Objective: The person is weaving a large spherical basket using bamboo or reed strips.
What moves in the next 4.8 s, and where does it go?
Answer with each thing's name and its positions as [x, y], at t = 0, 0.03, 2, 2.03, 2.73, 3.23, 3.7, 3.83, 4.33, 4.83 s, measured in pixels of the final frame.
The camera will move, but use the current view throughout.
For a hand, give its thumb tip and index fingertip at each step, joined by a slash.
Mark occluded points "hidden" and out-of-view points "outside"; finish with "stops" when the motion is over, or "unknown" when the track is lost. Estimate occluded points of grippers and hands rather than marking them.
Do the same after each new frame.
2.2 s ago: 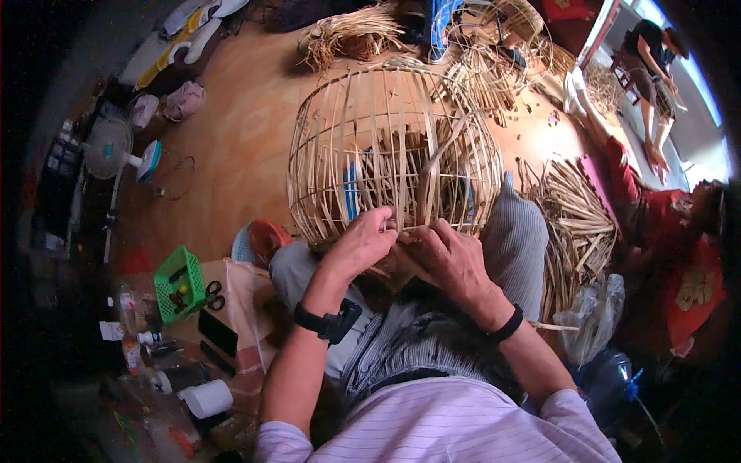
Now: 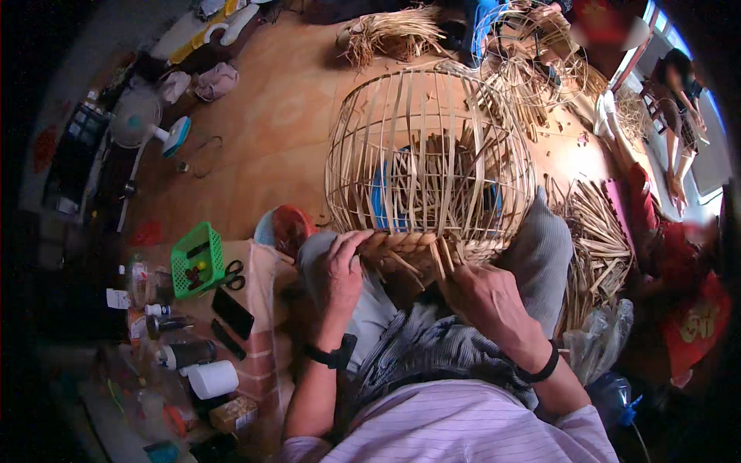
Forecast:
spherical woven basket frame: [428, 164] [428, 165] [445, 162] [444, 162] [440, 163] [438, 162] [433, 167] [428, 167] [432, 166] [440, 164]
reed weaving strip: hidden hidden [516, 259] [516, 259] [506, 259] [562, 272] [572, 274] [565, 271] [554, 268] [555, 271]
reed weaving strip: [441, 259] [441, 260] [441, 258] [442, 262] [528, 239] [535, 173] [446, 139] [412, 131] [470, 168] [448, 170]
left hand: [354, 259]/[366, 234] [355, 259]/[367, 234] [426, 233]/[457, 215] [426, 232]/[456, 216] [434, 248]/[452, 230] [445, 253]/[454, 212] [450, 241]/[447, 228] [457, 242]/[453, 229] [454, 244]/[453, 228] [464, 249]/[455, 219]
right hand: [454, 295]/[451, 274] [452, 295]/[448, 273] [446, 282]/[463, 260] [443, 290]/[458, 266] [558, 243]/[544, 245] [497, 184]/[490, 185] [460, 208]/[461, 201] [459, 208]/[460, 199] [470, 214]/[471, 190] [482, 244]/[489, 232]

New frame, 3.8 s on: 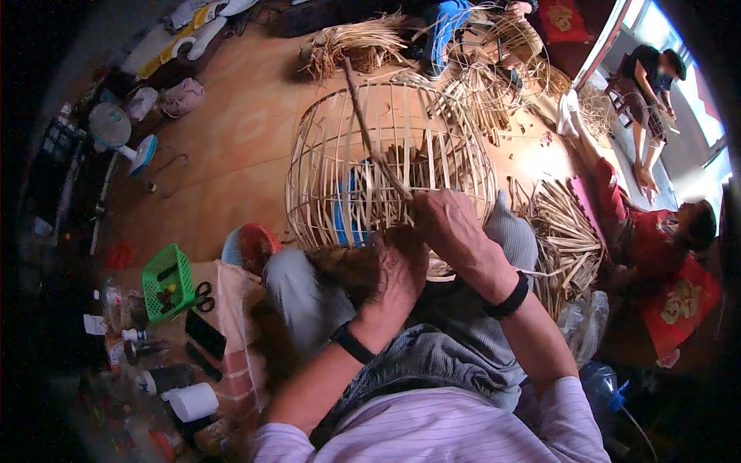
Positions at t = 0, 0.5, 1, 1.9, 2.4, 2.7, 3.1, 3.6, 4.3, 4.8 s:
spherical woven basket frame: [390, 179] [393, 178] [402, 176] [402, 174] [409, 173] [406, 170] [405, 175] [399, 175] [393, 176] [390, 176]
reed weaving strip: [533, 273] [521, 271] [523, 274] [525, 318] [445, 298] [441, 290] [432, 292] [424, 281] [485, 202] [407, 112]
reed weaving strip: [373, 145] [432, 178] [410, 181] [438, 205] [404, 206] [439, 191] [420, 254] [476, 259] [518, 261] [521, 263]
left hand: [422, 252]/[417, 240] [419, 255]/[417, 239] [429, 259]/[418, 230] [432, 241]/[410, 251] [386, 225]/[367, 246] [385, 215]/[366, 234] [377, 223]/[372, 217] [368, 245]/[385, 229] [392, 247]/[389, 226] [409, 257]/[396, 216]
right hand: [421, 218]/[422, 210] [433, 224]/[433, 200] [446, 253]/[454, 241] [450, 243]/[450, 245] [420, 238]/[422, 242] [449, 216]/[435, 220] [471, 243]/[450, 260] [444, 313]/[441, 310] [432, 219]/[429, 209] [396, 182]/[399, 180]

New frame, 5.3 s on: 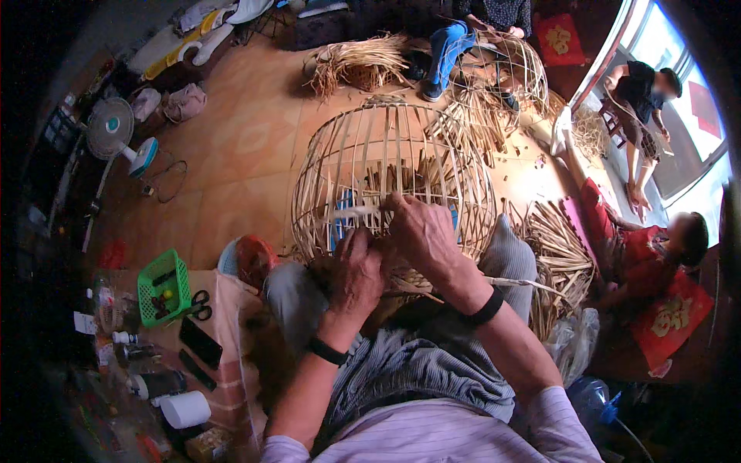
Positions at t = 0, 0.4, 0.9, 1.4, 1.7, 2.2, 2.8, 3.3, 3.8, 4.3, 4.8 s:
spherical woven basket frame: [394, 194] [393, 199] [402, 194] [399, 197] [399, 198] [398, 198] [386, 199] [386, 198] [401, 198] [406, 195] [409, 198]
reed weaving strip: [365, 211] [374, 207] [383, 222] [424, 247] [416, 255] [464, 263] [468, 259] [506, 271] [507, 295] [499, 319] [486, 319]
reed weaving strip: [515, 282] [509, 293] [471, 295] [430, 297] [415, 291] [428, 295] [395, 278] [403, 252] [400, 254] [396, 257] [389, 248]
left hand: [383, 255]/[384, 242] [387, 248]/[382, 241] [377, 253]/[386, 233] [382, 256]/[401, 234] [383, 253]/[399, 238] [387, 251]/[393, 238] [389, 251]/[396, 237] [395, 249]/[397, 236] [394, 254]/[392, 238] [380, 251]/[383, 237] [385, 251]/[388, 241]
right hand: [391, 220]/[393, 200] [423, 251]/[425, 239] [426, 272]/[430, 262] [465, 264]/[452, 272] [441, 283]/[434, 299] [457, 288]/[448, 277] [411, 301]/[403, 281] [418, 254]/[425, 245] [406, 269]/[417, 264] [412, 283]/[414, 257] [403, 273]/[406, 255]

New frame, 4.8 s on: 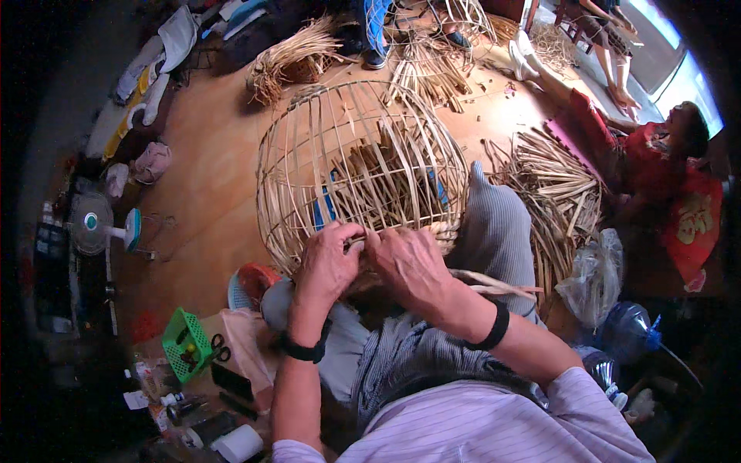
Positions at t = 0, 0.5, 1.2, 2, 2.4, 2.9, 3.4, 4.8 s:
spherical woven basket frame: [362, 182] [363, 181] [363, 179] [356, 184] [351, 180] stops
reed weaving strip: [486, 284] hidden hidden hidden hidden hidden hidden [412, 275]
reed weaving strip: [359, 240] [357, 243] [371, 322] [293, 217] [372, 242] [333, 312] [334, 305] [390, 237]
left hand: [357, 244]/[358, 232] [352, 247]/[349, 224] [354, 248]/[356, 231] [349, 234]/[359, 229] [364, 242]/[364, 219] [367, 248]/[373, 222] [368, 243]/[374, 212] [371, 240]/[371, 217]
right hand: [380, 261]/[378, 241] [377, 268]/[381, 258] [375, 291]/[385, 286] [381, 262]/[381, 241] [388, 257]/[386, 234] [389, 258]/[385, 232] [385, 253]/[392, 236] [409, 244]/[413, 234]

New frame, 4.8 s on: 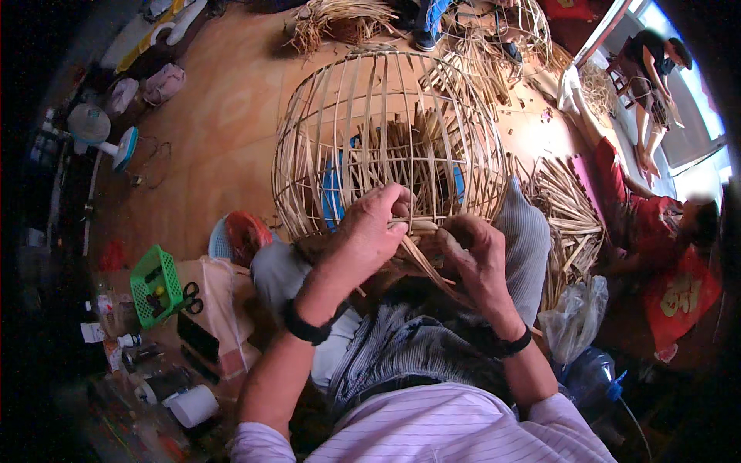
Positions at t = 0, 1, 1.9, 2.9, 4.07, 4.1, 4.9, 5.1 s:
spherical woven basket frame: [389, 156] [399, 159] [388, 159] [391, 158] [404, 159] [401, 159] stops
reed weaving strip: [431, 271] hidden [430, 272] [425, 267] [444, 281] [443, 283] [512, 161] [475, 103]
reed weaving strip: [419, 226] hidden hidden [535, 277] [466, 228] [474, 230] [455, 226] [455, 226]
left hand: [398, 223]/[403, 199] [406, 191]/[400, 202] [415, 198]/[396, 214] [410, 196]/[408, 208] [374, 217]/[389, 195] [375, 219]/[393, 198] [405, 238]/[401, 199] [422, 247]/[413, 199]
right hand: [438, 238]/[444, 229] [425, 241]/[431, 225] [445, 240]/[454, 229] [432, 248]/[446, 226] [470, 254]/[476, 229] [463, 267]/[470, 238] [477, 172]/[466, 161] [435, 155]/[427, 150]

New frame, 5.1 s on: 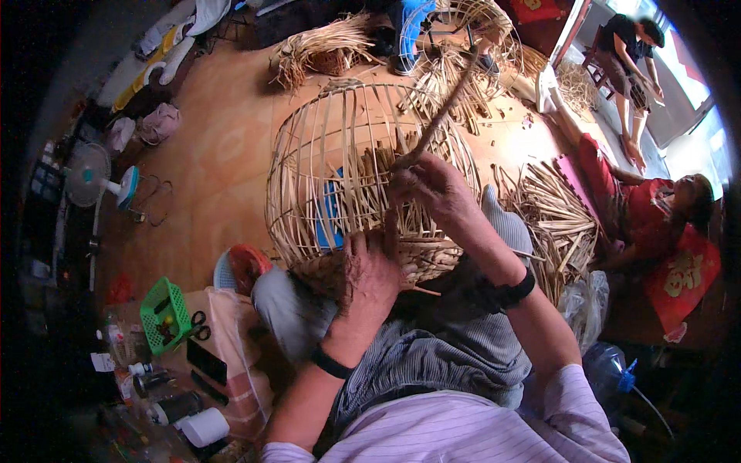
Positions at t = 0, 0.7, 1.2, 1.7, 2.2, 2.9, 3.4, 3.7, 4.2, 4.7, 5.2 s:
spherical woven basket frame: [373, 185] [372, 188] [376, 186] [379, 184] [392, 179] [393, 180] [392, 183] [392, 182] [391, 182] [391, 184] [384, 186]
reed weaving strip: [434, 125] [375, 185] [411, 212] [403, 209] [483, 242] [469, 267] [459, 268] stops
reed weaving strip: [434, 241] [508, 249] hidden hidden hidden [461, 293] [451, 294] stops
long dried reed strip: hidden hidden hidden hidden hidden hidden hidden hidden [511, 285] [524, 257] [535, 257]
left hand: [406, 264]/[391, 220] [406, 262]/[392, 229] [403, 269]/[394, 230] [401, 251]/[390, 232] [391, 247]/[384, 238] [362, 239]/[354, 235] [355, 237]/[346, 236] [354, 238]/[347, 237] [353, 238]/[347, 237] [357, 238]/[352, 238] [360, 239]/[357, 236]
right hand: [401, 178]/[396, 175] [407, 213]/[409, 194] [445, 256]/[448, 250] [425, 254]/[427, 242] [484, 260]/[467, 278] [539, 302]/[533, 307] [500, 334]/[508, 330] [498, 334]/[500, 333] [500, 321]/[504, 320] [527, 288]/[525, 285] [540, 290]/[544, 282]

